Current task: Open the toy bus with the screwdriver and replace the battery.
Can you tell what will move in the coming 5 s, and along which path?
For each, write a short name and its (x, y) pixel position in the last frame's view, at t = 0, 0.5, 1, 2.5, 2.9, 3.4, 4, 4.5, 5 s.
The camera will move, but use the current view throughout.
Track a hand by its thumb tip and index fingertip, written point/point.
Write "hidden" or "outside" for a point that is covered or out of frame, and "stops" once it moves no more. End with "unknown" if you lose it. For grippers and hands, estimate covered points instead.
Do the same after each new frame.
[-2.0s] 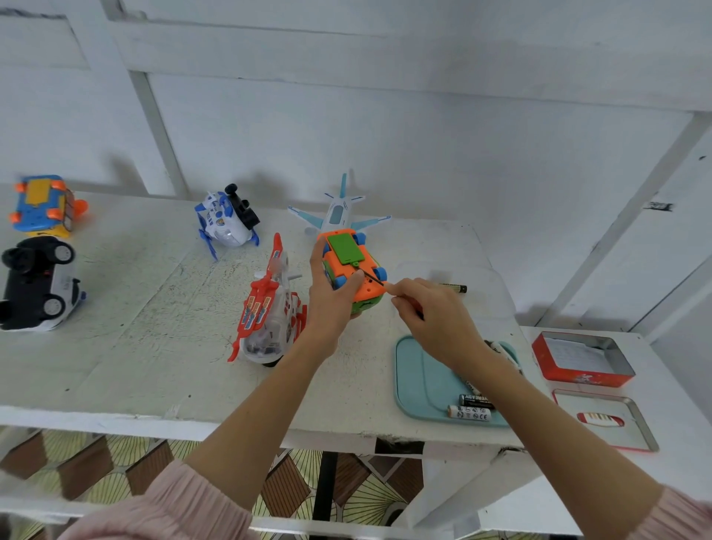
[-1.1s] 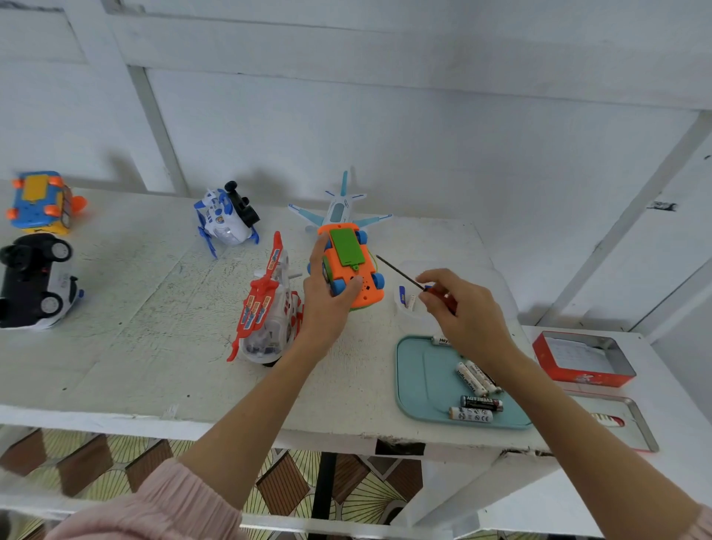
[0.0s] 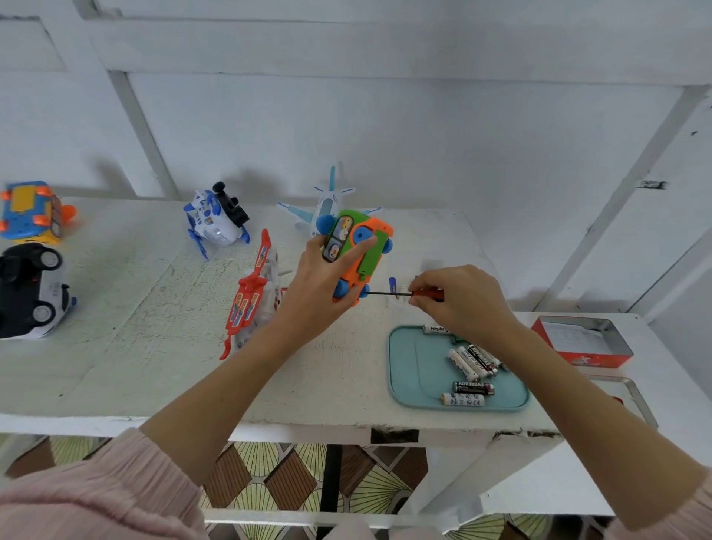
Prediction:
orange and green toy bus: (355, 251) (364, 250) (365, 255) (347, 272) (339, 271) (324, 231) (344, 233) (393, 236) (416, 241)
red-handled screwdriver: (416, 294) (405, 296) (408, 299) (391, 281) (391, 270) (380, 332) (424, 267) (461, 226) (487, 232)
green battery cover: (373, 255) (380, 261) hidden (344, 250) (355, 248) (351, 325) (340, 333) stops
white battery with black end: hidden hidden hidden hidden hidden (320, 219) (343, 217) (404, 220) (435, 231)
red battery: hidden hidden hidden hidden hidden (321, 217) (343, 216) (395, 220) (422, 232)
left hand: (363, 280)/(365, 235) (364, 289)/(379, 245) (363, 293)/(381, 251) (350, 275)/(326, 235) (346, 277)/(332, 228) (328, 247)/(315, 196) (354, 251)/(342, 194) (395, 256)/(394, 194) (411, 260)/(426, 205)
right hand: (410, 289)/(407, 284) (397, 289)/(394, 281) (401, 291)/(397, 286) (381, 277)/(368, 251) (387, 265)/(362, 250) (379, 326)/(358, 323) (428, 267)/(420, 270) (461, 221)/(452, 220) (494, 218)/(486, 224)

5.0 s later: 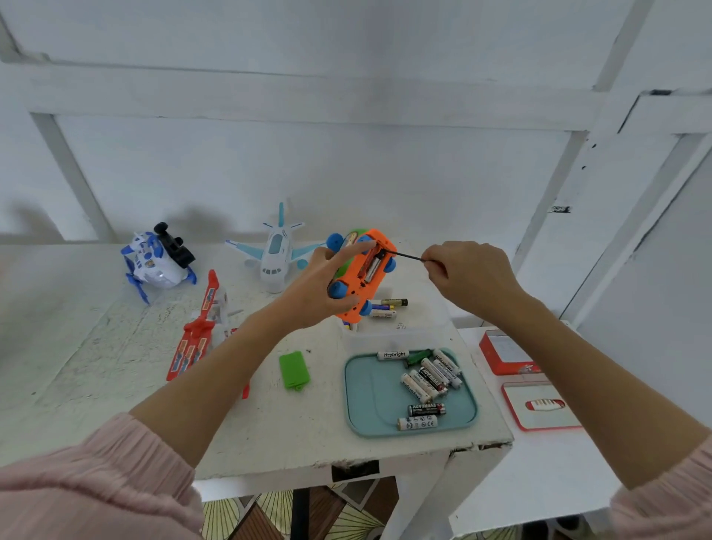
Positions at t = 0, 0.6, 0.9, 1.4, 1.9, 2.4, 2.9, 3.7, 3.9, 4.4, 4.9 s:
orange and green toy bus: (362, 273) (383, 263) (382, 261) (373, 251) (372, 250) (374, 266) (384, 266) (305, 247) (291, 263) (289, 277) (356, 277)
red-handled screwdriver: (424, 261) (451, 270) (450, 268) (408, 268) (406, 274) (417, 247) (426, 265) (354, 362) (318, 387) (300, 405) (304, 402)
white battery with black end: (374, 266) (399, 266) (418, 318) stops
red battery: (366, 264) (380, 257) (386, 254) (375, 237) (369, 234) (376, 257) (398, 289) hidden hidden hidden hidden
left hand: (359, 291)/(368, 239) (377, 279)/(400, 241) (378, 276)/(391, 232) (378, 265)/(373, 215) (376, 262)/(359, 217) (367, 280)/(376, 235) (377, 284)/(396, 247) (310, 263)/(282, 215) (296, 279)/(268, 232) (293, 291)/(262, 243) (359, 289)/(334, 240)
right hand: (428, 249)/(423, 253) (459, 261)/(466, 279) (451, 261)/(453, 271) (407, 260)/(407, 265) (410, 276)/(412, 283) (417, 236)/(421, 245) (426, 254)/(427, 262) (360, 365)/(351, 355) (326, 383)/(314, 378) (316, 392)/(302, 383) (426, 399)/(413, 394)

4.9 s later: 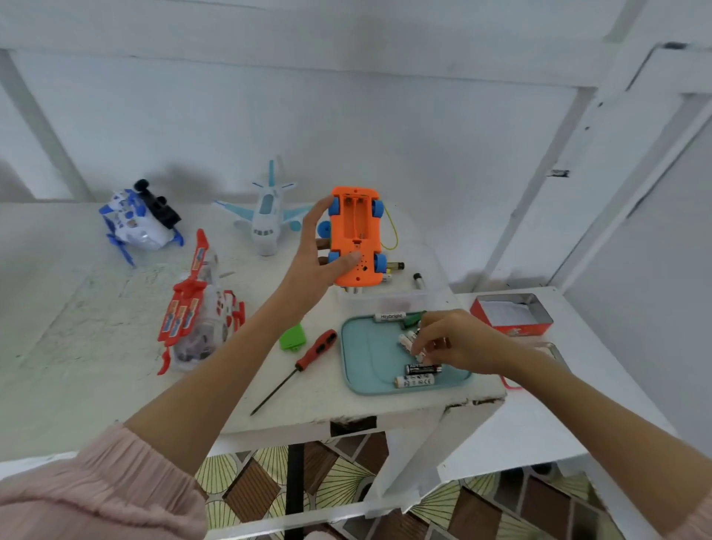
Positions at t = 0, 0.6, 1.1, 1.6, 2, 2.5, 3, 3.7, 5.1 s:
orange and green toy bus: (356, 236) (363, 242) (361, 250) (361, 249) (363, 248) (366, 248) (373, 251) (369, 247) (360, 267)
black Eveready battery: (423, 369) (422, 351) (383, 220) (369, 228) (369, 227) (402, 211) (389, 207) (377, 226) (366, 250)
black Eveready battery: (431, 340) (431, 340) (431, 340) (431, 340) (431, 340) (431, 340) (431, 340) (431, 340) (379, 252)
left hand: (359, 249)/(333, 196) (367, 252)/(341, 202) (365, 265)/(342, 214) (369, 261)/(340, 211) (369, 262)/(345, 211) (372, 262)/(349, 212) (377, 268)/(355, 214) (374, 260)/(349, 208) (365, 281)/(341, 228)
right hand: (423, 359)/(411, 355) (426, 357)/(413, 347) (380, 222)/(381, 200) (364, 221)/(369, 213) (363, 230)/(368, 218) (381, 217)/(381, 211) (380, 212)/(389, 195) (375, 227)/(381, 232) (372, 277)/(374, 240)

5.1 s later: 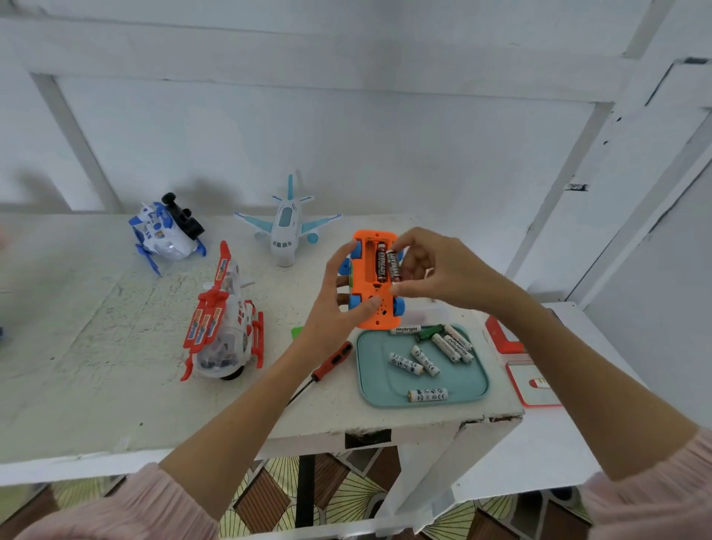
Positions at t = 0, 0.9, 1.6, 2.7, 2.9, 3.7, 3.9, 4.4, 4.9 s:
orange and green toy bus: (375, 279) (375, 269) (338, 255) (225, 226) (236, 226) (303, 234) (303, 235) (306, 239) (309, 240)
green battery cover: (297, 333) (297, 333) (297, 333) (286, 334) (301, 266) (278, 203) (277, 204) (285, 207) (285, 210)
black Eveready battery: (382, 263) (372, 247) (331, 235) (210, 208) (222, 207) hidden hidden hidden hidden
black Eveready battery: (394, 265) (384, 247) (342, 229) (216, 204) (230, 203) hidden hidden hidden hidden
left hand: (380, 293)/(357, 242) (381, 285)/(356, 230) (348, 272)/(314, 216) (238, 247)/(183, 190) (252, 247)/(197, 192) (313, 255)/(273, 196) (308, 256)/(273, 197) (313, 259)/(277, 200) (316, 261)/(277, 199)
right hand: (387, 290)/(389, 253) (370, 254)/(376, 250) (342, 238)/(338, 229) (299, 342)/(294, 320) (327, 279)/(319, 255) (317, 228)/(314, 200) (318, 229)/(312, 202) (323, 233)/(318, 206) (323, 230)/(318, 206)

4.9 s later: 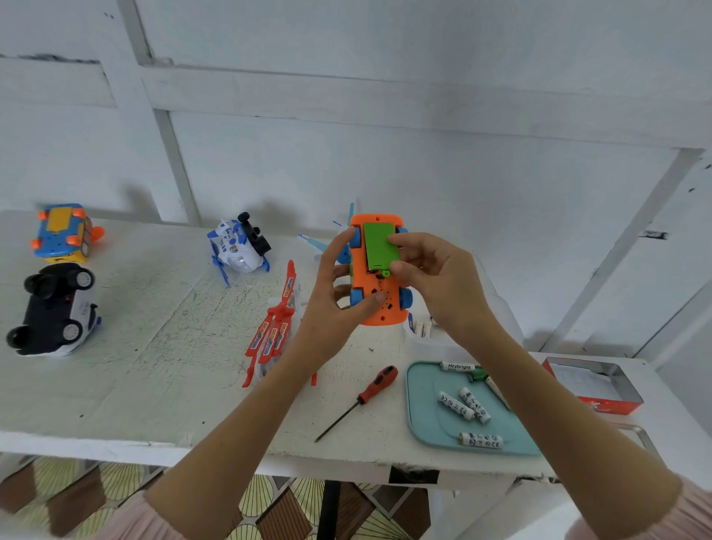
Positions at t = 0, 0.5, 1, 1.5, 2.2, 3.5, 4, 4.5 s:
orange and green toy bus: (378, 269) (376, 267) (367, 263) (298, 240) (299, 248) (352, 261) (360, 263) (361, 267)
green battery cover: (382, 246) (378, 245) (368, 244) (296, 222) (295, 229) (365, 245) stops
tiny screw: hidden hidden hidden hidden (373, 341) (364, 280) stops
left hand: (382, 290)/(353, 230) (383, 285)/(352, 225) (371, 283)/(343, 223) (304, 261)/(270, 202) (305, 268)/(272, 213) (369, 285)/(349, 218) (375, 285)/(351, 220) (370, 286)/(349, 228)
right hand: (393, 262)/(390, 239) (380, 269)/(384, 243) (388, 265)/(380, 237) (373, 351)/(369, 348) (376, 340)/(373, 344) (369, 274)/(371, 278) (373, 277)/(375, 278) (374, 270)/(377, 277)

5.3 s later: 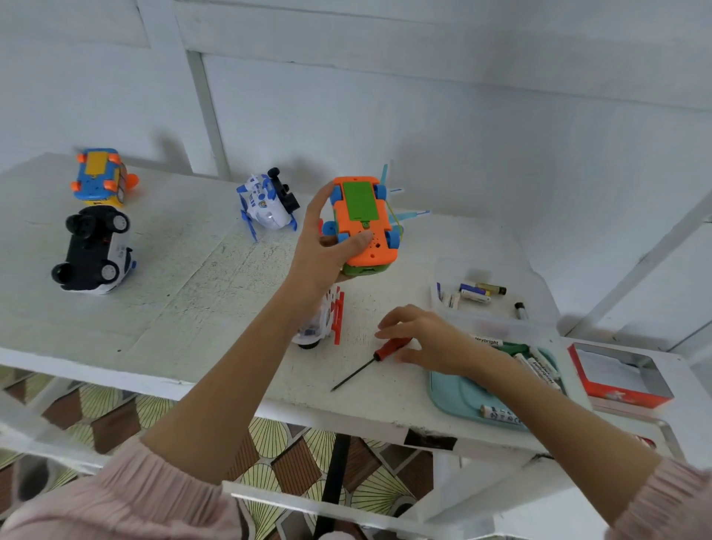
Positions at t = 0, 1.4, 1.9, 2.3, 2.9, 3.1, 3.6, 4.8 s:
orange and green toy bus: (364, 225) (375, 227) (378, 228) (381, 234) (383, 235) (386, 235) (384, 233) (381, 231)
red-handled screwdriver: (380, 354) (459, 241) (463, 243) (463, 241) (466, 244) (469, 249) (467, 241) (462, 239)
green battery cover: (359, 202) (379, 209) (386, 211) (396, 222) (398, 222) (401, 222) (400, 220) (396, 218)
tiny screw: (366, 225) (380, 236) (386, 239) (391, 249) (393, 249) (396, 249) (395, 247) (390, 246)
left hand: (368, 236)/(340, 187) (380, 248)/(366, 194) (386, 250)/(374, 194) (393, 256)/(384, 195) (396, 255)/(386, 195) (397, 254)/(387, 195) (396, 253)/(388, 191) (393, 250)/(381, 191)
right hand: (393, 353)/(375, 331) (465, 250)/(462, 237) (470, 250)/(463, 237) (466, 242)/(464, 225) (467, 251)/(482, 235) (469, 238)/(472, 230) (476, 242)/(490, 221) (486, 226)/(489, 216)

